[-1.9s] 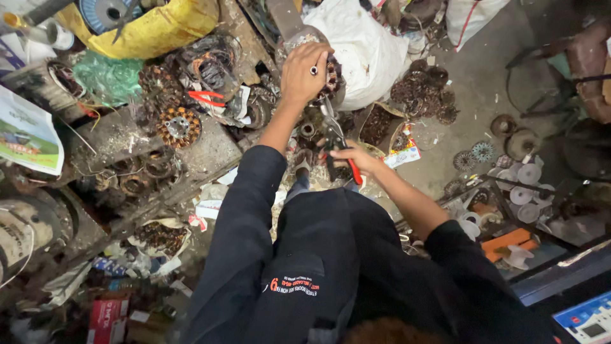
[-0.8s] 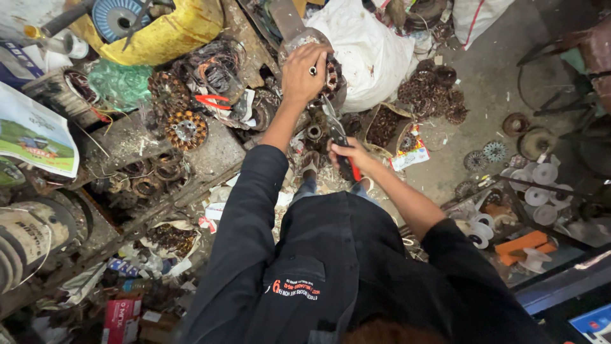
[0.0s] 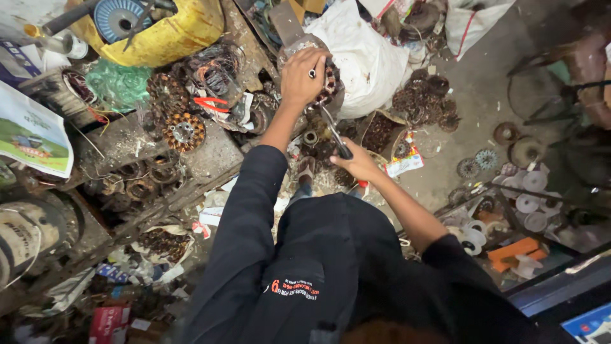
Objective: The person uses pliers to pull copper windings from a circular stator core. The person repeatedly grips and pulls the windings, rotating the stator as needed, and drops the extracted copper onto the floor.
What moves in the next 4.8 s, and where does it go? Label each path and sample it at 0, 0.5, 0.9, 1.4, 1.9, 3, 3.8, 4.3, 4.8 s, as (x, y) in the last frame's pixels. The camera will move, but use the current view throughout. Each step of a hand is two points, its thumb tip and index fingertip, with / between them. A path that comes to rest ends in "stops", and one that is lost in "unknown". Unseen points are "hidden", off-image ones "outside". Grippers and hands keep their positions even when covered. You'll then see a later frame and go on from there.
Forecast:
snips with red and black handles: (336, 137) (351, 141) (353, 129) (353, 136) (361, 150) (341, 145) (342, 145) (345, 146) (341, 138)
left hand: (324, 57)/(328, 57) (324, 59)/(328, 59) (330, 63)/(330, 62) (327, 62)/(331, 63) (331, 75)/(334, 61) (327, 67)/(333, 61) stops
right hand: (333, 160)/(336, 147) (344, 150)/(344, 151) (351, 142)/(345, 146) (347, 157)/(346, 146) (354, 167)/(346, 154) (331, 157)/(335, 163) (339, 158)/(334, 158) (337, 160)/(334, 145) (333, 153)/(337, 147)

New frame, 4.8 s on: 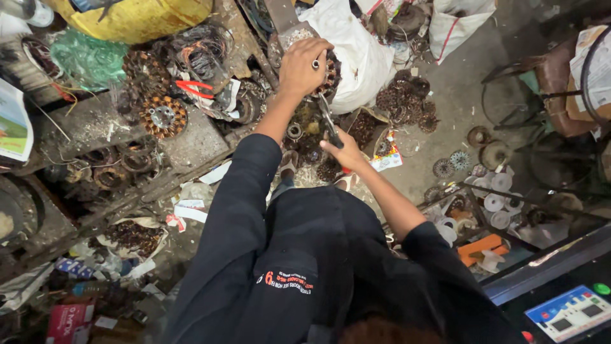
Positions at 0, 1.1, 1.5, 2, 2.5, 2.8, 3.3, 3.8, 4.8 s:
circular stator core with copper windings: (329, 73) (332, 71) (333, 74) (340, 68) (338, 73) (341, 79) (342, 71) (343, 69) (324, 66)
snips with red and black handles: (331, 130) (330, 126) (339, 130) (351, 135) (393, 153) (361, 149) (354, 126) (352, 124) (407, 160)
left hand: (323, 53)/(329, 48) (324, 53)/(330, 48) (325, 54)/(331, 50) (329, 51)/(335, 44) (337, 53)/(330, 53) (336, 58)/(337, 54) (339, 58)/(342, 51) (335, 58)/(340, 56) (327, 36)/(319, 19)
right hand: (322, 145)/(326, 139) (325, 136)/(324, 137) (335, 146)/(339, 142) (345, 156)/(340, 153) (381, 159)/(381, 158) (356, 169)/(352, 154) (351, 143)/(344, 143) (348, 140)/(353, 137) (394, 160)/(394, 153)

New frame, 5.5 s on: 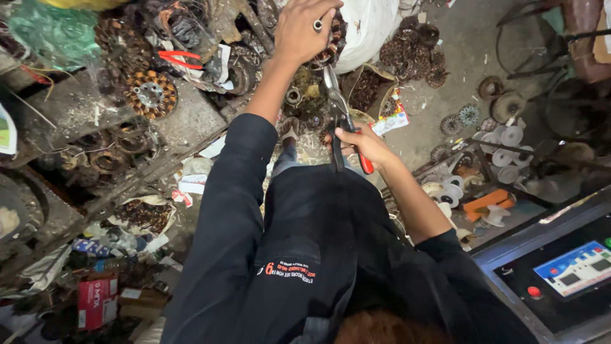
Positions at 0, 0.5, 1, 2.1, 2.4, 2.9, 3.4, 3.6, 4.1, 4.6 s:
circular stator core with copper windings: (334, 38) (332, 42) (325, 34) (317, 35) (314, 31) (319, 36) (339, 37) (343, 38) (341, 51) (327, 39)
snips with red and black handles: (340, 115) (331, 107) (334, 102) (333, 100) (331, 99) (349, 98) (359, 103) (362, 101) (354, 99) (345, 94)
right hand: (340, 131)/(331, 131) (332, 124)/(324, 123) (332, 121)/(321, 117) (329, 118)/(320, 119) (322, 114)/(314, 119) (338, 120)/(346, 97) (357, 121)/(345, 119) (359, 125)/(348, 120) (350, 119)/(347, 120) (345, 116)/(338, 111)

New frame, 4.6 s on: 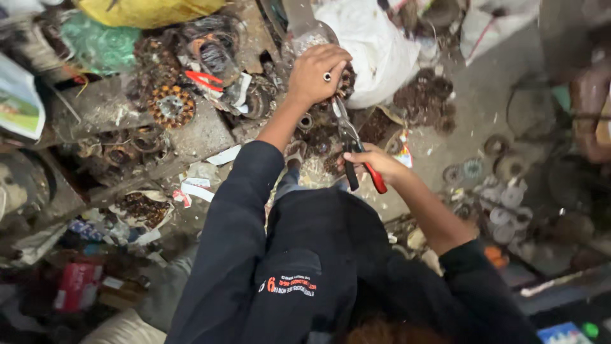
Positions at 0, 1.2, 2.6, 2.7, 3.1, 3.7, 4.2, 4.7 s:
circular stator core with copper windings: (345, 81) hidden (360, 48) (360, 48) (360, 48) (360, 48) (360, 48) (338, 11)
snips with red and black handles: (349, 139) hidden hidden hidden hidden outside stops
red-handled long-nose pliers: (206, 83) (206, 83) (220, 51) (223, 52) (229, 75) (337, 112) (409, 203) (408, 193)
left hand: (345, 63)/(348, 60) (316, 27)/outside (189, 143)/(192, 139) (200, 147)/(205, 143) (223, 105)/(219, 100) (317, 129)/(319, 107) (341, 85)/(336, 81) (327, 40)/(323, 20)
right hand: (347, 157)/(342, 151) (373, 168)/(373, 171) (219, 60)/(227, 45) (222, 55)/(232, 48) (239, 78)/(234, 70) (318, 132)/(329, 114) (403, 207)/(408, 206) (402, 196)/(401, 195)

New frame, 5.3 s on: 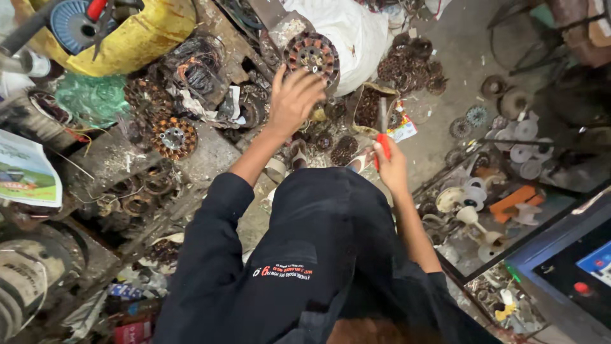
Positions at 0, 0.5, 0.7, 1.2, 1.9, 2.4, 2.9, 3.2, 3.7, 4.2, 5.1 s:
circular stator core with copper windings: (311, 60) (313, 58) (313, 58) (312, 64) (305, 67) (302, 63) (310, 61) (311, 62) (305, 74) (303, 69) (315, 68)
red-handled long-nose pliers: (383, 137) (350, 100) (340, 89) (342, 110) (335, 111) (395, 162) (356, 89) (351, 93) (364, 149) (380, 140) (349, 87)
left hand: (316, 86)/(318, 70) (310, 31)/(306, 27) (308, 30)/(306, 28) (307, 31)/(303, 28) (302, 33)/(297, 31) (295, 33)/(280, 31) (303, 32)/(298, 28) (305, 32)/(302, 26) (300, 43)/(292, 35) (299, 37)/(279, 33) (313, 38)/(310, 37)
right hand: (378, 143)/(378, 136) (354, 113)/(360, 111) (342, 99)/(342, 102) (341, 116)/(338, 118) (339, 118)/(337, 108) (391, 155)/(389, 156) (360, 101)/(360, 95) (348, 92)/(346, 96) (362, 149)/(364, 140) (377, 145)/(377, 141) (349, 96)/(346, 99)

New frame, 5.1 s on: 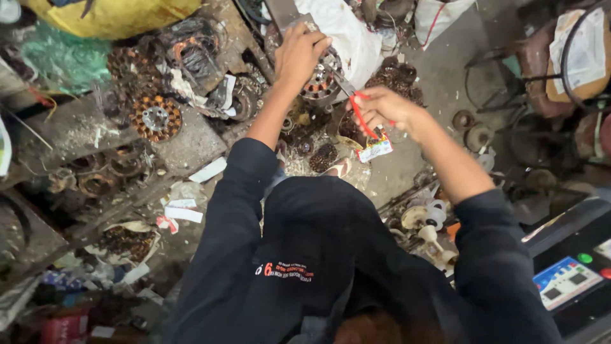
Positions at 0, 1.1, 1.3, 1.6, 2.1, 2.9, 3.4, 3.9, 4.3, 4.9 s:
circular stator core with copper windings: (320, 75) (319, 83) (322, 84) (323, 83) (323, 79) (331, 79) (324, 91) (332, 89) (339, 86) (344, 86)
red-handled long-nose pliers: (355, 99) (371, 162) (350, 136) (346, 123) (327, 106) (383, 184) (383, 173) (386, 163) (350, 146) (349, 128)
left hand: (329, 46)/(325, 44) (324, 54)/(317, 46) (328, 54)/(323, 49) (328, 55)/(324, 50) (327, 45)/(320, 41) (329, 46)/(323, 41) (326, 60)/(314, 61) unknown
right hand: (354, 108)/(349, 110) (367, 166)/(367, 165) (349, 141)/(351, 137) (346, 130)/(349, 125) (326, 111)/(324, 109) (376, 179)/(375, 180) (375, 177)/(379, 176) (378, 164)/(378, 170) (352, 151)/(349, 148) (346, 128)/(339, 133)

